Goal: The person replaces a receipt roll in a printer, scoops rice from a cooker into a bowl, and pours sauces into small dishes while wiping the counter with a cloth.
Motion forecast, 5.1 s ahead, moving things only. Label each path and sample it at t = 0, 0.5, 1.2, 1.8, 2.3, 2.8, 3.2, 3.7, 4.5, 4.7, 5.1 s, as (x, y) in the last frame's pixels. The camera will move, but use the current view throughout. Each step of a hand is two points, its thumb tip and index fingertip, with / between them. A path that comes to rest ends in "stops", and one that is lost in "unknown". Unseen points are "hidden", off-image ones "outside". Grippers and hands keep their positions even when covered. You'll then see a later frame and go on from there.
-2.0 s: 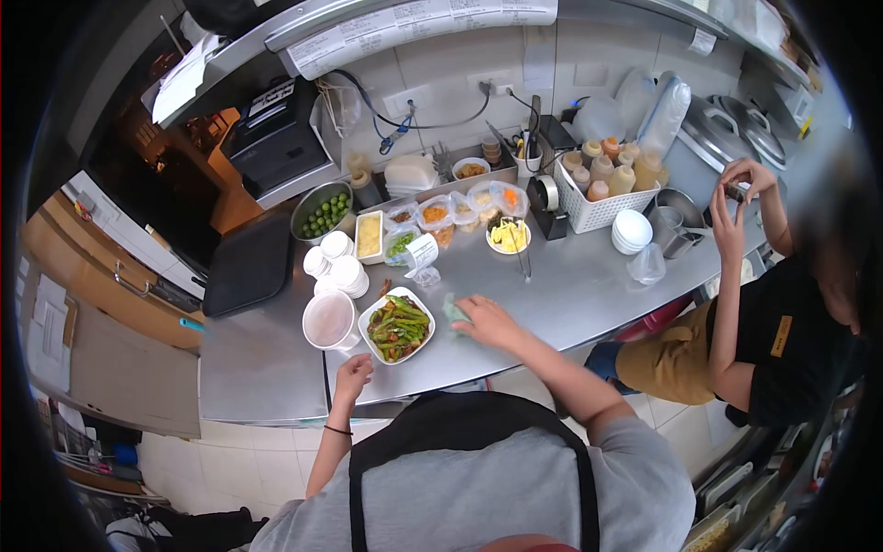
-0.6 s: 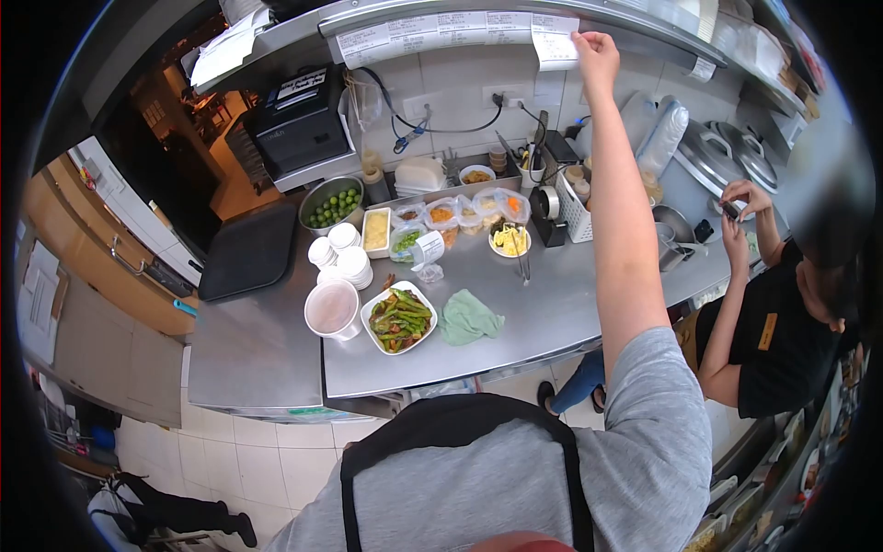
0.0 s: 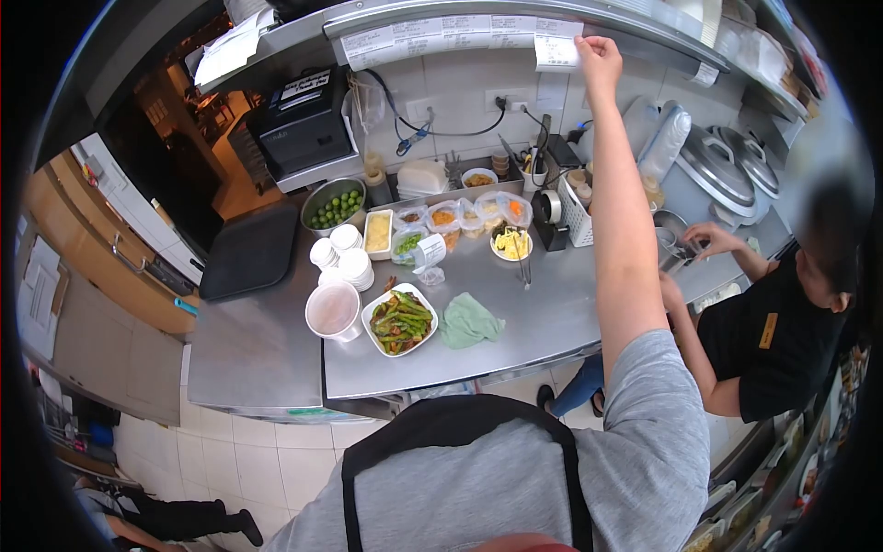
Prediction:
green cloth: (469, 320) (469, 320) (360, 438) (326, 480) (293, 395) (245, 336) (207, 394) (233, 329) (278, 361) (295, 329) (305, 288)
right hand: (577, 34)/(584, 37) (481, 199)/(481, 189) (346, 431)/(343, 428) (296, 463)/(296, 462) (279, 380)/(279, 369) (225, 331)/(225, 311) (194, 391)/(188, 374) (216, 322)/(212, 308) (259, 358)/(260, 336) (276, 322)/(285, 301) (285, 272)/(298, 255)

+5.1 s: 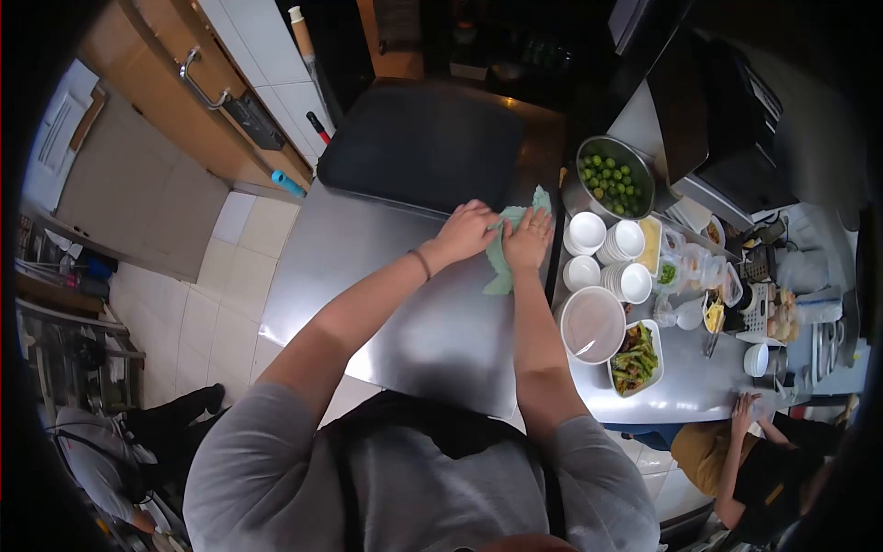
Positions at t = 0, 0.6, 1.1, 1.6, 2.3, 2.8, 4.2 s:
green cloth: (510, 241) (490, 338) (513, 252) (537, 141) (519, 216) (477, 390) (693, 407)
small brown stamp-like object: (510, 103) (529, 132) (545, 157) (390, 232) (366, 308) (409, 417) (649, 329)
left hand: (493, 229)/(497, 216) (557, 188)/(569, 160) (547, 163)/(547, 137) (400, 229)/(399, 200) (371, 322)/(371, 290) (406, 454)/(414, 429) (602, 447)/(604, 437)
right hand: (508, 220)/(534, 205) (481, 341)/(515, 318) (518, 237)/(536, 219) (535, 125)/(552, 117) (511, 204)/(527, 187) (481, 419)/(480, 403) (669, 359)/(670, 351)

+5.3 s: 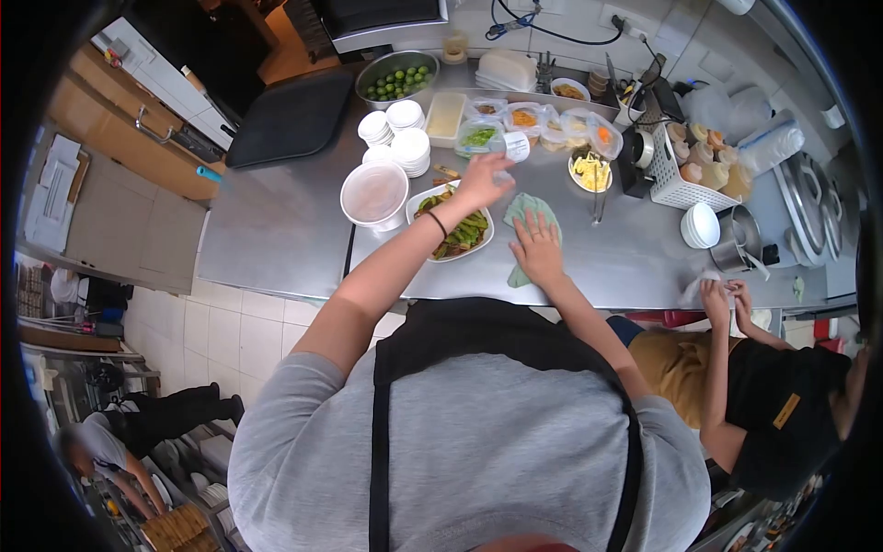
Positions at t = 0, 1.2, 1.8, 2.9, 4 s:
green cloth: (530, 228) (532, 233) (531, 219) (549, 230) (531, 228)
left hand: (505, 171)/(510, 157) (468, 158)/(475, 155) (457, 243)/(465, 241) (537, 210)/(554, 202) (432, 217)/(433, 205)
right hand: (517, 236)/(521, 215) (529, 206)/(534, 206) (747, 12)/(762, 22) (750, 10)/(752, 5) (684, 21)/(690, 2)

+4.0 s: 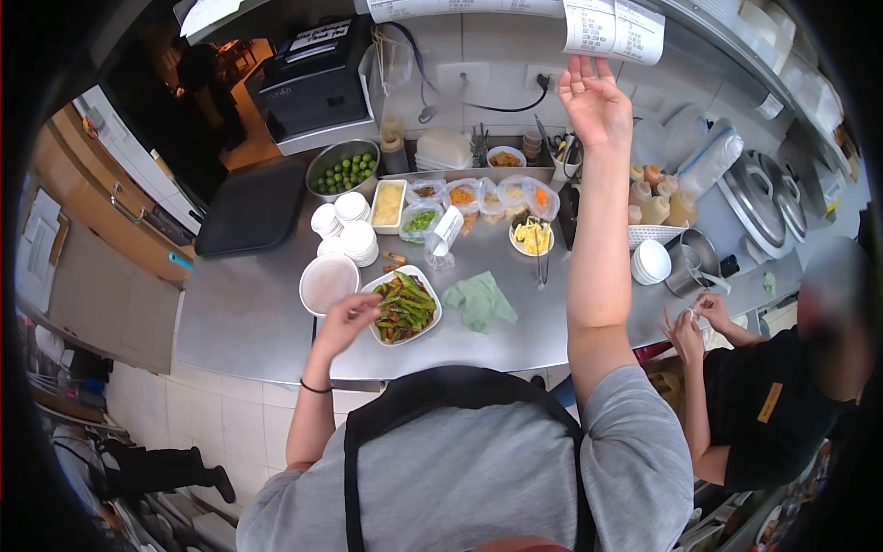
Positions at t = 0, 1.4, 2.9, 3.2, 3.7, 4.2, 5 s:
dark sauce squeeze bottle: hidden (664, 189) (449, 186) (449, 184) (503, 151) (666, 151) hidden
small white sauce dish: hidden hidden (382, 231) (383, 229) (356, 216) (279, 276) (295, 261)
left hand: (377, 309)/(378, 297) (314, 246)/(310, 242) (359, 231)/(366, 228) (361, 228)/(369, 226) (334, 219)/(340, 216) (270, 277)/(270, 278) (345, 233)/(340, 228)
right hand: (587, 75)/(594, 51) (660, 183)/(667, 178) (453, 198)/(418, 177) (453, 195)/(417, 179) (503, 177)/(514, 133) (651, 158)/(672, 142) (681, 207)/(683, 193)

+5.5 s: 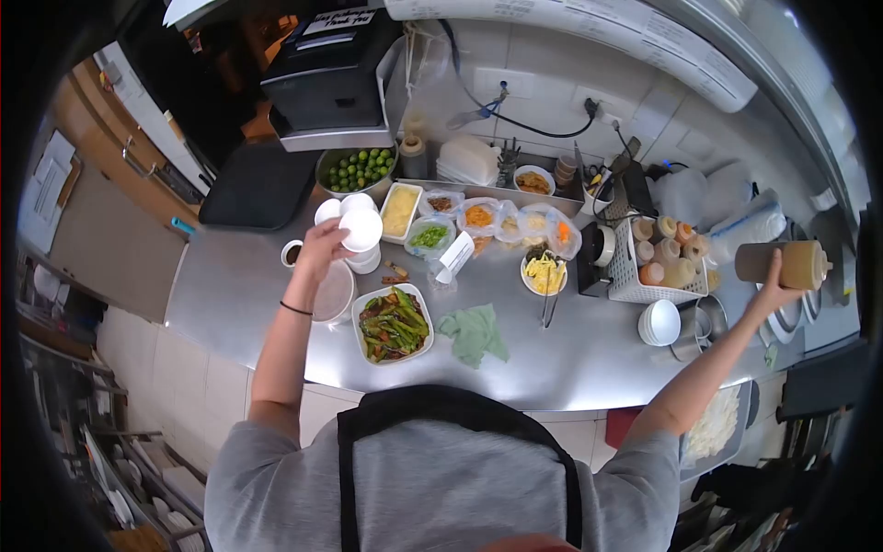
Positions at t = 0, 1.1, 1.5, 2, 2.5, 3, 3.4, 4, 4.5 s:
brown sauce squeeze bottle: (780, 264) (605, 199) (597, 227) (726, 233) (705, 276) stops
small white sauce dish: (360, 229) (505, 238) (515, 242) (338, 219) (270, 313) (285, 289) stops
white order ticket: (731, 90) (731, 90) (731, 90) (731, 90) (731, 90) (715, 92) (708, 95) (717, 93) (722, 83)
white order ticket: hidden hidden hidden (663, 55) (663, 55) (643, 53) (638, 67) (668, 70) (676, 51)
left hand: (346, 229)/(348, 217) (485, 223)/(492, 225) (492, 231)/(500, 228) (315, 226)/(320, 220) (260, 313)/(262, 313) (263, 311)/(269, 309) (263, 313)/(269, 310) (263, 316)/(268, 313) (241, 310)/(246, 306)
right hand: (779, 248)/(807, 263) (600, 204)/(569, 189) (608, 237)/(593, 200) (716, 240)/(746, 229) (708, 227)/(735, 229) (647, 114)/(679, 74) (648, 161)/(677, 115) (660, 180)/(689, 136) (472, 339)/(466, 324)

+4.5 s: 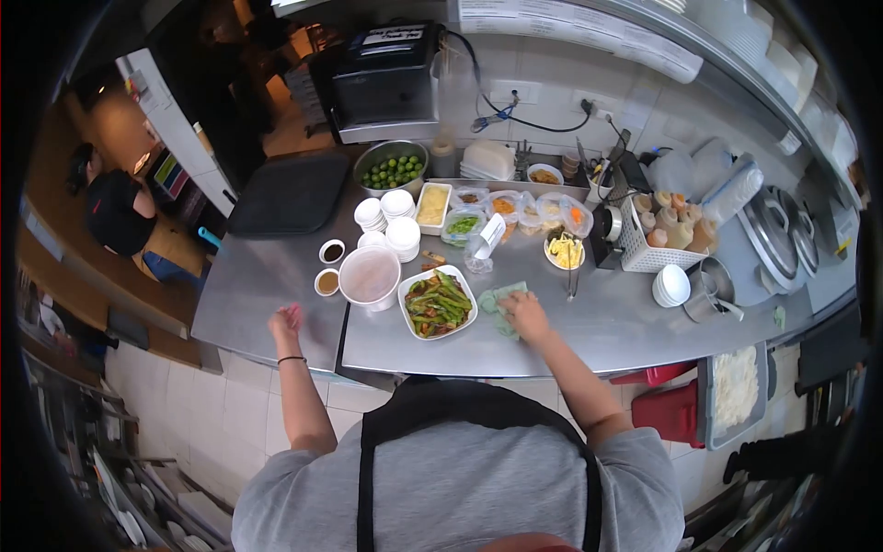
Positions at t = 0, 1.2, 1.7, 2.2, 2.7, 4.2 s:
green cloth: (502, 306) (636, 319) (639, 339) (664, 316) (673, 327) (640, 335)
left hand: (279, 306)/(285, 302) (431, 252)/(438, 252) (570, 291)/(561, 289) (581, 286)/(564, 280) (576, 284)/(562, 285) (588, 287)/(576, 271)
right hand: (511, 308)/(504, 295) (633, 332)/(637, 319) (648, 354)/(644, 341) (672, 335)/(669, 323) (673, 344)/(670, 328) (643, 335)/(646, 323)

